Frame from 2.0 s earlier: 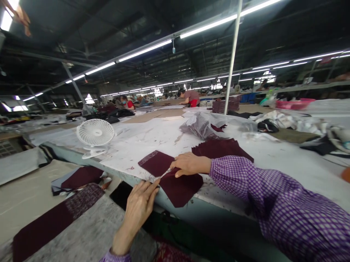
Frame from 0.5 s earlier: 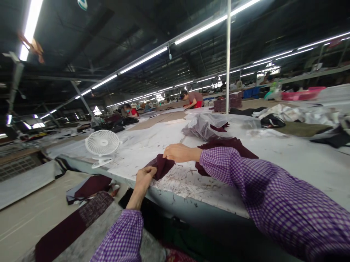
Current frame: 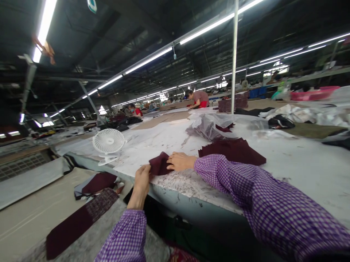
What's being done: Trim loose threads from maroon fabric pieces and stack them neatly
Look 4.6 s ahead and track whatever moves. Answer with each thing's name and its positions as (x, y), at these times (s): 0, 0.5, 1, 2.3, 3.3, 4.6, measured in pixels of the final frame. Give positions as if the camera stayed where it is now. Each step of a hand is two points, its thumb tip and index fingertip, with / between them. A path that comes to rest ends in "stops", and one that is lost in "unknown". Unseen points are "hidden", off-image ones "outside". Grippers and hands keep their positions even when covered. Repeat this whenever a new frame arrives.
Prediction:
maroon fabric piece with clipped corners: (159, 164) (169, 173) (185, 186) (191, 191) (188, 191) (184, 194)
right hand: (167, 167)/(169, 165) (167, 167)/(166, 164) (189, 177)/(180, 164) unknown

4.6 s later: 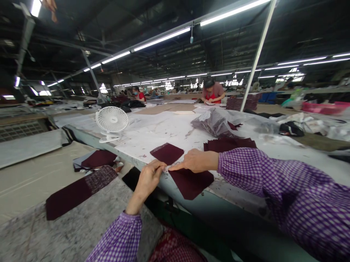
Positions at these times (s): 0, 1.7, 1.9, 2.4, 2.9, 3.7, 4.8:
maroon fabric piece with clipped corners: (191, 180) (235, 148) stops
maroon fabric piece with clipped corners: (167, 153) (158, 147) (157, 148) (154, 148) (149, 150) (186, 125) (188, 179)
maroon fabric piece with clipped corners: hidden (164, 158) (164, 158) (174, 158) (173, 156) (170, 152) (166, 151)
left hand: (164, 166)/(168, 168) (126, 146)/(125, 147) (137, 145)/(135, 149) (168, 162)/(170, 158) (166, 163)/(169, 165) (167, 152)/(167, 148) (172, 156)/(173, 155)
right hand: (187, 164)/(170, 167) (172, 159)/(174, 159) (171, 157)/(171, 159) (158, 151)/(154, 148) (143, 153)/(141, 149) (178, 113)/(178, 113) (187, 166)/(176, 149)

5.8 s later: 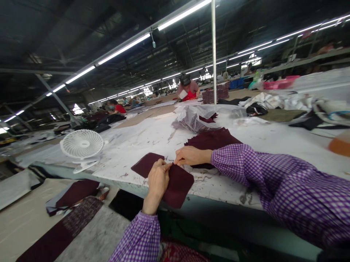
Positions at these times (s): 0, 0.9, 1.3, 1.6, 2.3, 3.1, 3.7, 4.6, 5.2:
maroon fabric piece with clipped corners: (176, 185) (176, 187) (174, 187) (175, 189) (175, 187) (180, 175) stops
left hand: (168, 166)/(173, 166) (166, 170)/(170, 167) (157, 176)/(163, 176) (158, 176)/(163, 179) (157, 177)/(162, 178) (163, 169)/(168, 168) (155, 171)/(158, 171) (152, 174)/(155, 173) (152, 169)/(153, 171)
right hand: (179, 164)/(176, 165) (176, 162)/(172, 166) (177, 164)/(175, 167) (179, 164)/(170, 169) (175, 166)/(175, 166) (176, 162)/(170, 166) (177, 164)/(167, 169) (176, 166)/(161, 175) (173, 170)/(169, 169)

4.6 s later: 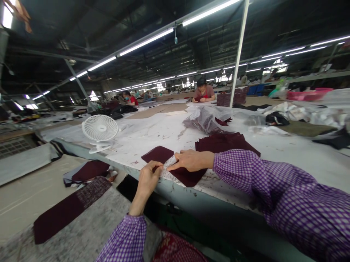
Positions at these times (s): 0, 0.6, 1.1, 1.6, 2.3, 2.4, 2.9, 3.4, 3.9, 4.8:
maroon fabric piece with clipped corners: (188, 173) (188, 171) (225, 141) stops
maroon fabric piece with clipped corners: (157, 154) (159, 153) (170, 161) (180, 183) (180, 180) (180, 177) stops
left hand: (161, 165)/(164, 165) (160, 162)/(161, 163) (164, 168)/(165, 171) (171, 163)/(168, 163) (175, 162)/(177, 160) (174, 159)/(177, 157) stops
right hand: (184, 162)/(169, 169) (181, 166)/(177, 164) (209, 136)/(204, 130) (191, 174)/(182, 176) (190, 172)/(185, 178) (190, 164)/(185, 168) (187, 158)/(181, 159) (185, 154)/(178, 156) (188, 155)/(179, 158) (180, 153)/(177, 157)

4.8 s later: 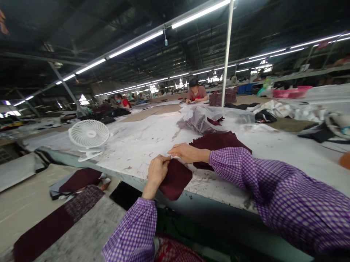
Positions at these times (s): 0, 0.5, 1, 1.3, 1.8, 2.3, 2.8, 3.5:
left hand: (167, 161)/(172, 158) (165, 163)/(170, 162) (160, 167)/(167, 168) (160, 167)/(166, 168) (154, 172)/(159, 173) (145, 174)/(148, 174) (150, 174)/(152, 178) (152, 174)/(154, 177)
right hand: (174, 155)/(172, 159) (177, 159)/(173, 163) (179, 160)/(173, 164) (181, 162)/(171, 165) (179, 163)/(167, 166) (175, 165)/(160, 169) stops

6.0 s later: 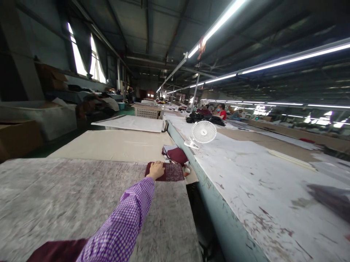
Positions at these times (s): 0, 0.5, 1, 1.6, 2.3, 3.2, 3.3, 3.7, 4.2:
left hand: (164, 168)/(164, 165) (162, 167)/(165, 162) (159, 172)/(163, 171) (158, 175)/(163, 174) (157, 177)/(164, 175) (159, 176)/(165, 172) (159, 175)/(164, 171) (159, 173)/(163, 173) (157, 174)/(162, 165)

